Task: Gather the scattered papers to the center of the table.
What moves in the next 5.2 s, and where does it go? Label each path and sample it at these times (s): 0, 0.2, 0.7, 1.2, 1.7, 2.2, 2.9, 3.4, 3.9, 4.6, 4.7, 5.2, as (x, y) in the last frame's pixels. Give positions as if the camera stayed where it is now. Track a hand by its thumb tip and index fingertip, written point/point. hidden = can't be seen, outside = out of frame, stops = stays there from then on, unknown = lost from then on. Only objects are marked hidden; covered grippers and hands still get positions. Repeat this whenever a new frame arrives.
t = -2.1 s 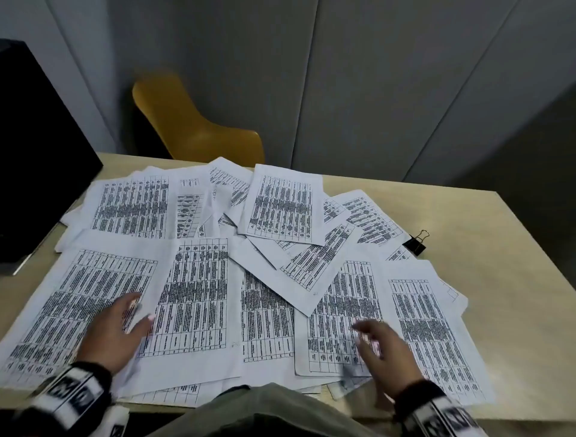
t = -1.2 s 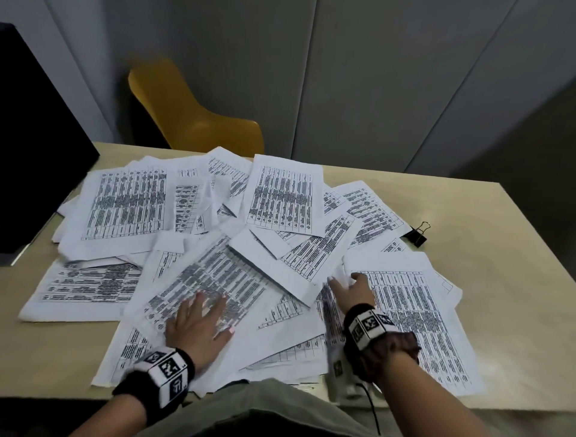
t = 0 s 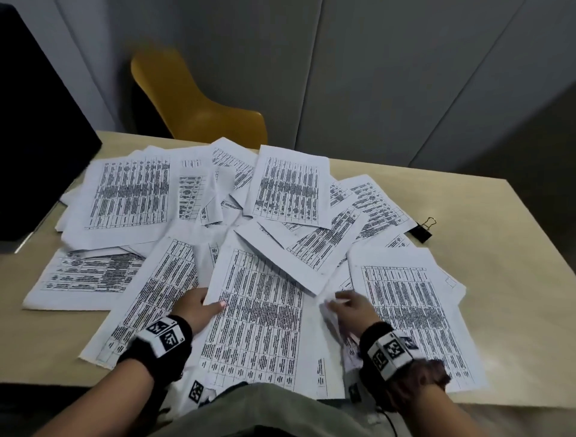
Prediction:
stack of printed papers: (256, 315) (252, 318) (246, 324) (270, 312) (279, 306) (289, 306) (298, 295) (300, 290) (290, 282) (257, 284) (249, 283) (246, 284)
printed sheet with wide margin: (311, 245) (313, 249) (305, 270) (301, 288) (301, 283) (306, 287) hidden hidden hidden hidden hidden hidden
printed table sheet: (290, 187) (290, 187) (290, 187) (290, 187) (290, 187) (292, 189) (314, 256) (316, 262) (299, 259) (261, 275) (254, 270) (253, 276)
printed table sheet: (416, 315) (416, 315) (416, 315) (416, 315) (416, 315) (416, 315) (416, 315) (416, 315) (416, 315) (416, 315) (428, 314) (383, 305)
left hand: (224, 301)/(219, 297) (211, 299)/(209, 297) (205, 288)/(208, 298) (231, 293)/(226, 287) (231, 275)/(220, 256) (273, 263)/(288, 226) (286, 325)/(300, 309) (196, 273)/(168, 256) (219, 281)/(216, 277) (209, 279)/(201, 269) (205, 278)/(196, 270) (201, 285)/(198, 272)
right hand: (326, 301)/(331, 300) (333, 263)/(338, 278) (342, 307)/(339, 306) (329, 327)/(328, 316) (327, 294)/(348, 293) (325, 299)/(333, 299) (331, 292)/(343, 299) (334, 305)/(344, 312) (315, 302)/(327, 310) (331, 294)/(335, 283) (375, 289)/(384, 279) (389, 301)/(417, 291)

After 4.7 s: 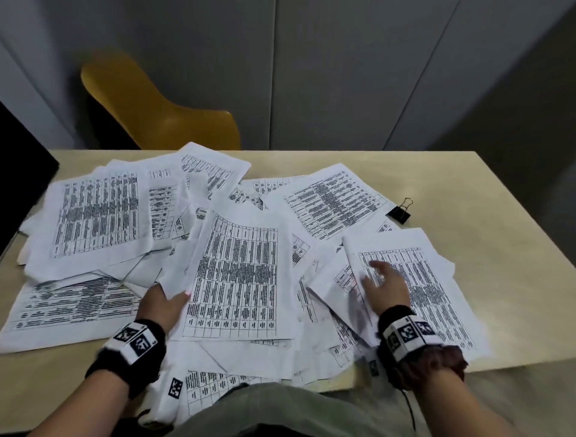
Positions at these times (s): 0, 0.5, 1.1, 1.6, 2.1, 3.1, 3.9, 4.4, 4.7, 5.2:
stack of printed papers: (236, 288) (233, 290) (233, 291) (231, 292) (230, 293) (241, 303) (218, 281) (228, 289) stops
printed table sheet: (234, 278) (232, 284) (231, 282) (231, 283) (226, 288) hidden hidden hidden hidden hidden
printed table sheet: (414, 296) (370, 292) (345, 285) (323, 276) (311, 281) (246, 293) (217, 276) (227, 287) stops
printed table sheet: (331, 202) (331, 202) (331, 202) (331, 202) (331, 202) (331, 202) (331, 202) (341, 217) (339, 241) (338, 243)
left hand: (188, 290)/(179, 282) (186, 297)/(181, 284) (185, 298)/(179, 290) (186, 301)/(176, 288) (183, 303)/(174, 286) (197, 288)/(181, 294) (163, 293)/(160, 301) (173, 302)/(163, 306) stops
right hand: (362, 277)/(369, 266) (377, 287)/(403, 273) (391, 293)/(440, 276) (365, 284)/(424, 263) (360, 289)/(399, 240) (297, 290)/(299, 282) (336, 279)/(331, 272) (325, 273)/(334, 251) (347, 281)/(355, 267) (366, 270)/(375, 256)

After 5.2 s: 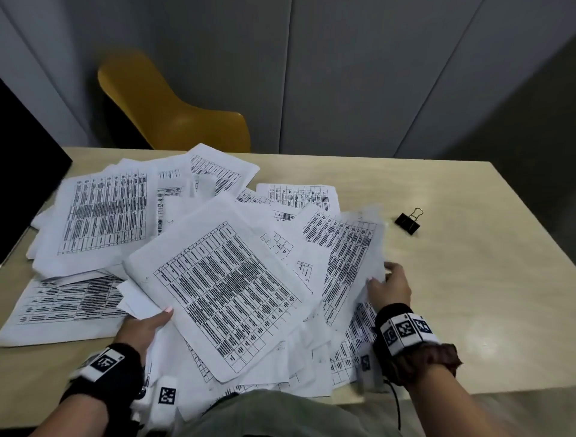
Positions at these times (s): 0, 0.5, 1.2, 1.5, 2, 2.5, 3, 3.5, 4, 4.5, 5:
stack of printed papers: (229, 293) (233, 292) (238, 300) (237, 300) (234, 301) (235, 303) (245, 304) (244, 313) (250, 296) (266, 306) (294, 291)
printed table sheet: (227, 290) (229, 290) (236, 298) (237, 300) (235, 301) (235, 303) (182, 276) hidden hidden hidden hidden
printed table sheet: (344, 257) (335, 258) (364, 260) (381, 245) (453, 202) (540, 177) (343, 237) (311, 255) hidden hidden hidden
fanned bunch of printed sheets: hidden (315, 269) (332, 273) (336, 263) (370, 246) (393, 212) (273, 301) (244, 313) (247, 299) (266, 306) (294, 291)
left hand: (174, 304)/(166, 308) (176, 302)/(160, 310) (182, 308)/(180, 313) (180, 308)/(176, 308) (179, 311)/(175, 305) (179, 312)/(174, 308) (182, 300)/(177, 295) (185, 309)/(180, 299) (188, 289)/(190, 288) (222, 291)/(219, 284) (162, 255)/(152, 235)
right hand: (372, 280)/(381, 266) (312, 304)/(320, 308) (326, 296)/(339, 302) (341, 297)/(347, 298) (397, 263)/(397, 265) (427, 239)/(428, 254) (325, 289)/(327, 287) (314, 305)/(314, 317) (312, 292)/(322, 276) (314, 315)/(317, 311) (336, 309)/(337, 308)

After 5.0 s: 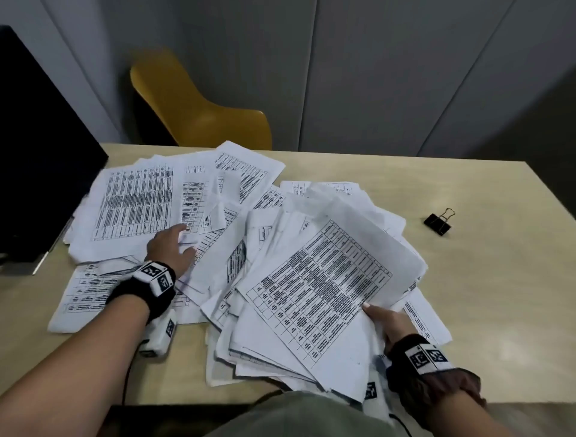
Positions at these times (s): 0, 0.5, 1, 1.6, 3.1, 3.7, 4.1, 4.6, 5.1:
stack of printed papers: (320, 288) (330, 286) (329, 286) (329, 284) (310, 280) (321, 287) (327, 285) stops
printed table sheet: (133, 204) (177, 223) (199, 237) (214, 239) (307, 278) (321, 286) stops
bunch of printed sheets: hidden hidden hidden hidden (182, 244) (182, 244) (208, 251) (215, 272) (215, 272)
left hand: (192, 248)/(183, 228) (228, 313)/(216, 280) (209, 294)/(191, 268) (171, 274)/(152, 281) (251, 302)/(249, 292) (207, 282)/(181, 260) (214, 315)/(212, 279) (149, 260)/(119, 251) (163, 254)/(106, 259)
right hand: (362, 308)/(363, 307) (370, 301)/(367, 307) (364, 298)/(369, 311) (364, 303)/(370, 314) (377, 271)/(368, 290) (361, 302)/(372, 306) (364, 298)/(374, 313) (363, 300)/(373, 316) (357, 298)/(368, 304)

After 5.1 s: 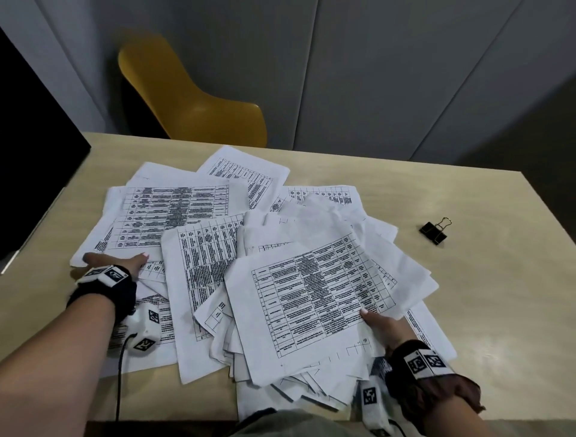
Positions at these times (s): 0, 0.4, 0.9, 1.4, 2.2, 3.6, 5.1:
bunch of printed sheets: (205, 275) (205, 275) (205, 275) (205, 275) (191, 268) (196, 264) (184, 265)
left hand: (148, 255)/(84, 259) (128, 267)/(121, 257) (125, 295)/(123, 298) (113, 255)/(62, 255) (127, 302)/(123, 293) (182, 296)/(172, 290) (142, 289)/(140, 288)
right hand: (351, 309)/(361, 313) (356, 306)/(362, 316) (356, 309)/(360, 316) (354, 310)/(360, 313) (353, 306)/(361, 314) (347, 307)/(362, 315) (360, 313)/(374, 315)

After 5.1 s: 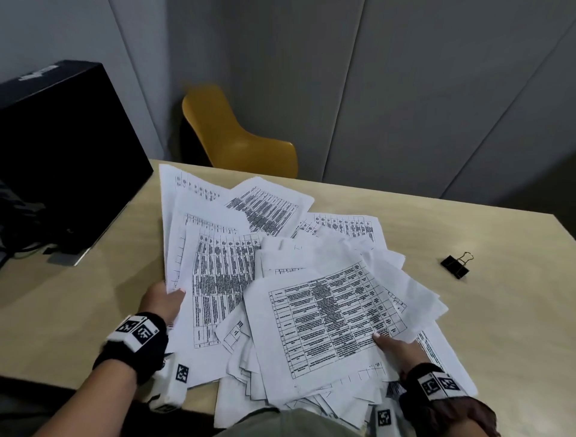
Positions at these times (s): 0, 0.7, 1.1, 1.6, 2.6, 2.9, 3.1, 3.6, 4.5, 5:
stack of printed papers: (331, 321) (332, 320) (333, 318) (322, 324) (326, 305) (336, 304) (334, 301) stops
bunch of printed sheets: (216, 275) (194, 240) (204, 197) (282, 274) (325, 301) (333, 299) stops
printed table sheet: (268, 209) (268, 209) (268, 209) (260, 210) (254, 210) (254, 219) (251, 220) (251, 223) (242, 247) (241, 247)
printed table sheet: (196, 347) (196, 347) (196, 347) (196, 347) (196, 347) (196, 347) (196, 347) (196, 347) (195, 364) (194, 358)
left hand: (181, 289)/(178, 289) (141, 247)/(142, 247) (140, 192)/(141, 185) (234, 270)/(235, 264) (251, 260)/(247, 242) (260, 279)/(255, 260) (252, 277)/(250, 261) (258, 265)/(244, 249) (233, 302)/(217, 277) (196, 348)/(189, 289)
right hand: (375, 335)/(391, 342) (373, 336)/(388, 347) (359, 327)/(377, 341) (372, 333)/(383, 341) (373, 335)/(380, 330) (379, 337)/(384, 335) (379, 329)/(384, 331) (379, 332)/(382, 334) (376, 335)/(378, 332) (374, 333)/(381, 332)

